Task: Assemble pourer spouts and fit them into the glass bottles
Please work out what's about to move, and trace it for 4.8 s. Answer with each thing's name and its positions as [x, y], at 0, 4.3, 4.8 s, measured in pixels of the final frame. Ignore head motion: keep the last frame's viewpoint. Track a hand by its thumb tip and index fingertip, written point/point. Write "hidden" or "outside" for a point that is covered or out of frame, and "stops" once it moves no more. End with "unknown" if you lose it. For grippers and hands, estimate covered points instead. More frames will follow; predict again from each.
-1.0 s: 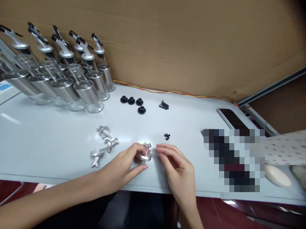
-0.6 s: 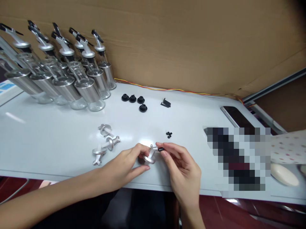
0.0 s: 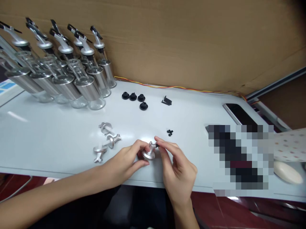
right hand: [162, 150]/[156, 144] [151, 156]/[155, 141] [152, 160]/[155, 142]

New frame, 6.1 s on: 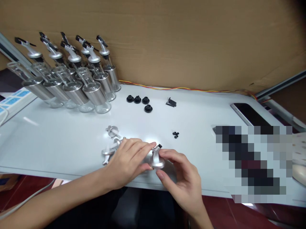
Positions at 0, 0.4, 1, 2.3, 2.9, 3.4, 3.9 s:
silver pourer spout body: [157, 159] [155, 157] [168, 147] [167, 152] [163, 157] [156, 158] [155, 161]
small black spout tip: [160, 146] [157, 143] [180, 139] [180, 147] hidden hidden hidden
black ribbed stopper: [148, 109] [148, 109] [148, 109] [142, 160] [144, 158] [145, 158] [147, 162]
left hand: [150, 166]/[157, 142] [150, 163]/[155, 142] [135, 117]/[140, 112] [142, 164]/[135, 164] [144, 162]/[142, 155] [145, 164]/[139, 157] [147, 168]/[146, 160]
right hand: [158, 169]/[159, 157] [162, 162]/[155, 157] [173, 156]/[172, 149] [167, 158]/[173, 155] [161, 162]/[164, 155] [154, 164]/[157, 157] [151, 169]/[158, 162]

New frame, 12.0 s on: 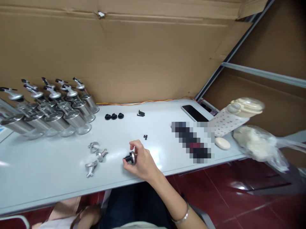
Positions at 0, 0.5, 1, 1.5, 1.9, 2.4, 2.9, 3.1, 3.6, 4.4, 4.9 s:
silver pourer spout body: [133, 157] [132, 160] [131, 159] [130, 152] [135, 150] [132, 145] [132, 146] [132, 146] [134, 146] [135, 147] [135, 144]
black ribbed stopper: [129, 158] [128, 160] [127, 161] [127, 156] [130, 153] [131, 151] [132, 154] [132, 153] [136, 152] [134, 154] [136, 151]
right hand: [126, 158]/[128, 144] [122, 158]/[127, 140] [118, 161]/[124, 142] [123, 160]/[128, 136] [130, 156]/[140, 136] [134, 153]/[131, 141] [135, 155]/[129, 144] [134, 154]/[129, 144] [140, 154]/[133, 141] [135, 154]/[130, 144] [139, 152]/[135, 140]

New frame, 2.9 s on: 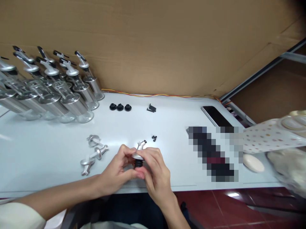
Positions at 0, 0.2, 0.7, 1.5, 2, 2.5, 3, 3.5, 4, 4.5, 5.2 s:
silver pourer spout body: [139, 152] [139, 152] [142, 153] [142, 154] [143, 150] [142, 154] [139, 164] [140, 159] [141, 156] [138, 151] [140, 147]
small black spout tip: [145, 141] [145, 141] [145, 144] [148, 143] [146, 138] [147, 142] [141, 150] [145, 147] [148, 145] [145, 142] [148, 138]
black ribbed stopper: [138, 162] [138, 162] [143, 162] [141, 163] [143, 160] [141, 165] [139, 173] [138, 169] [139, 165] [136, 160] [136, 152]
black spout lever cap: hidden hidden hidden hidden hidden hidden hidden [151, 111] [150, 112] [139, 135] [148, 152]
left hand: [143, 171]/[133, 159] [143, 171]/[132, 159] [137, 161]/[134, 160] [134, 155]/[138, 156] [142, 169]/[140, 152] [144, 170]/[141, 156] [142, 175]/[136, 168] [142, 172]/[138, 164] [142, 168]/[140, 159] [139, 163]/[137, 152] [139, 153]/[136, 143]
right hand: [141, 164]/[136, 151] [141, 164]/[135, 151] [150, 168]/[141, 147] [143, 167]/[137, 151] [147, 162]/[145, 146] [147, 163]/[142, 156] [157, 152]/[152, 144] [160, 111]/[154, 109] [155, 113]/[152, 114] [147, 140]/[142, 146] [149, 154]/[143, 150]

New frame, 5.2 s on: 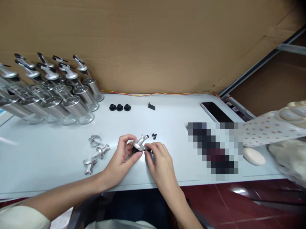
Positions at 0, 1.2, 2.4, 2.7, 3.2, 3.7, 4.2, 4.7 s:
silver pourer spout body: [140, 144] [144, 157] [142, 154] [141, 153] [142, 157] [142, 158] [143, 154] [146, 149]
small black spout tip: [147, 136] [146, 147] hidden hidden hidden hidden hidden hidden
black ribbed stopper: [135, 150] [142, 164] [139, 160] [140, 160] [140, 160] [140, 161] [141, 161] [147, 158]
black spout lever cap: [148, 150] [150, 143] [146, 145] [144, 142] [145, 147] [145, 148] [146, 145] [147, 140]
left hand: [139, 151]/[136, 141] [148, 167]/[146, 138] [147, 163]/[144, 144] [146, 162]/[139, 144] [148, 166]/[140, 148] [148, 168]/[140, 149] [148, 164]/[143, 144] [126, 158]/[127, 139]
right hand: [149, 151]/[143, 148] [156, 151]/[153, 143] [146, 160]/[147, 146] [140, 164]/[145, 142] [142, 163]/[145, 150] [145, 161]/[145, 153] [146, 159]/[148, 150] [152, 156]/[147, 152]

